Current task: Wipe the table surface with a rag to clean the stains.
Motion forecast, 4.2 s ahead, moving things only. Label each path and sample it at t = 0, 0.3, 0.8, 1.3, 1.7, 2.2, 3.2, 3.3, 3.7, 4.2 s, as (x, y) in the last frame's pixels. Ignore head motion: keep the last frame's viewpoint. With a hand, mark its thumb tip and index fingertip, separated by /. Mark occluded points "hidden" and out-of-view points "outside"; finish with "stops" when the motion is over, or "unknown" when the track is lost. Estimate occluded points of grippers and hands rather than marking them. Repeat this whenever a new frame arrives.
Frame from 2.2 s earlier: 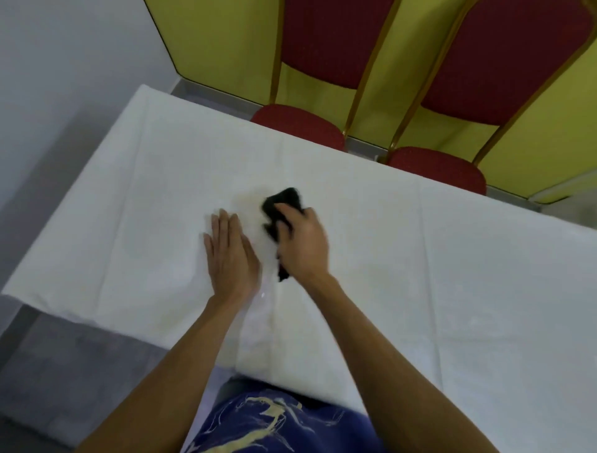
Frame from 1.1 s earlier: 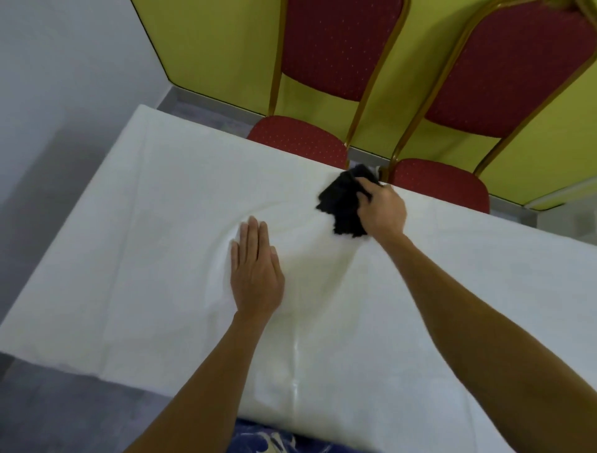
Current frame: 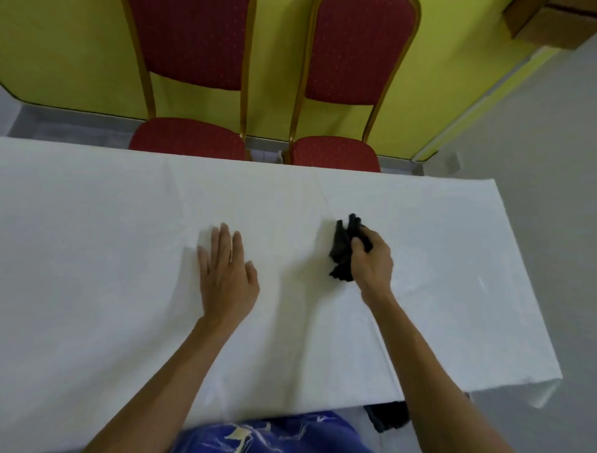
black rag: (348, 248) (287, 254) (391, 210) (384, 284) (453, 278) (441, 292) (463, 275) (418, 268) (461, 240) (378, 226)
left hand: (245, 264)/(231, 234) (289, 292)/(271, 255) (283, 278)/(269, 251) (331, 297)/(311, 272) (328, 294)/(313, 271) (347, 310)/(335, 281) (384, 279)/(366, 257) (386, 277)/(368, 254) stops
right hand: (358, 243)/(357, 229) (269, 257)/(284, 236) (399, 204)/(397, 193) (388, 292)/(379, 270) (453, 274)/(450, 260) (455, 293)/(451, 275) (467, 271)/(462, 258) (423, 266)/(415, 254) (475, 234)/(470, 223) (381, 218)/(374, 206)

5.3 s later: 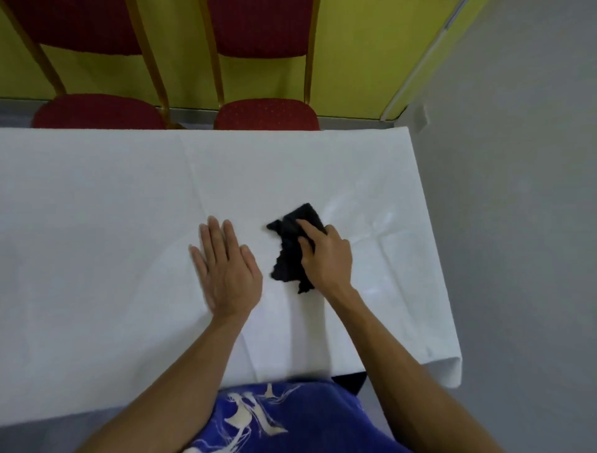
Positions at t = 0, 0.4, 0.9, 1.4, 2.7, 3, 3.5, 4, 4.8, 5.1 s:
black rag: (297, 246) (382, 267) (391, 312) (182, 363) (75, 361) outside (86, 382) (351, 364) (411, 344) (325, 349)
left hand: (240, 249)/(221, 227) (242, 254)/(224, 230) (211, 287)/(190, 255) (111, 363)/(82, 331) outside outside (39, 382)/(12, 360) (70, 378)/(34, 356) (219, 382)/(199, 341) (221, 383)/(201, 339)
right hand: (307, 237)/(302, 218) (392, 259)/(391, 245) (400, 310)/(403, 303) (184, 373)/(193, 344) (59, 367)/(79, 332) outside (90, 381)/(78, 350) (359, 368)/(361, 340) (429, 350)/(427, 326) (328, 348)/(332, 324)

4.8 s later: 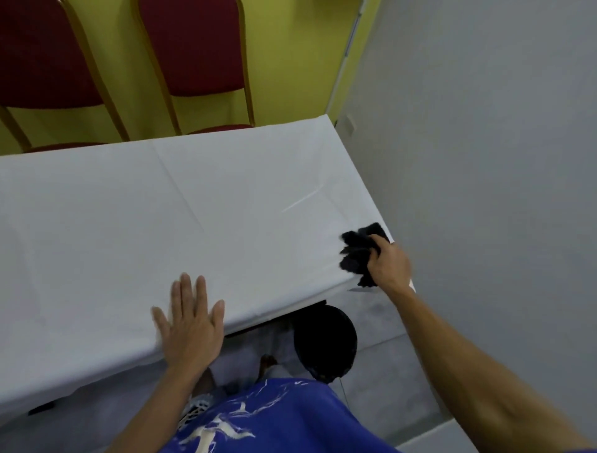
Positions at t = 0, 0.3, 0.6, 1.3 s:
black rag: (363, 252) (297, 263) (328, 259) (229, 275)
left hand: (217, 304)/(194, 279) (219, 302)/(196, 278) (220, 308)/(198, 282) (190, 304)/(173, 282)
right hand: (375, 250)/(371, 236) (298, 259)/(299, 245) (338, 255)/(334, 241) (237, 281)/(241, 257)

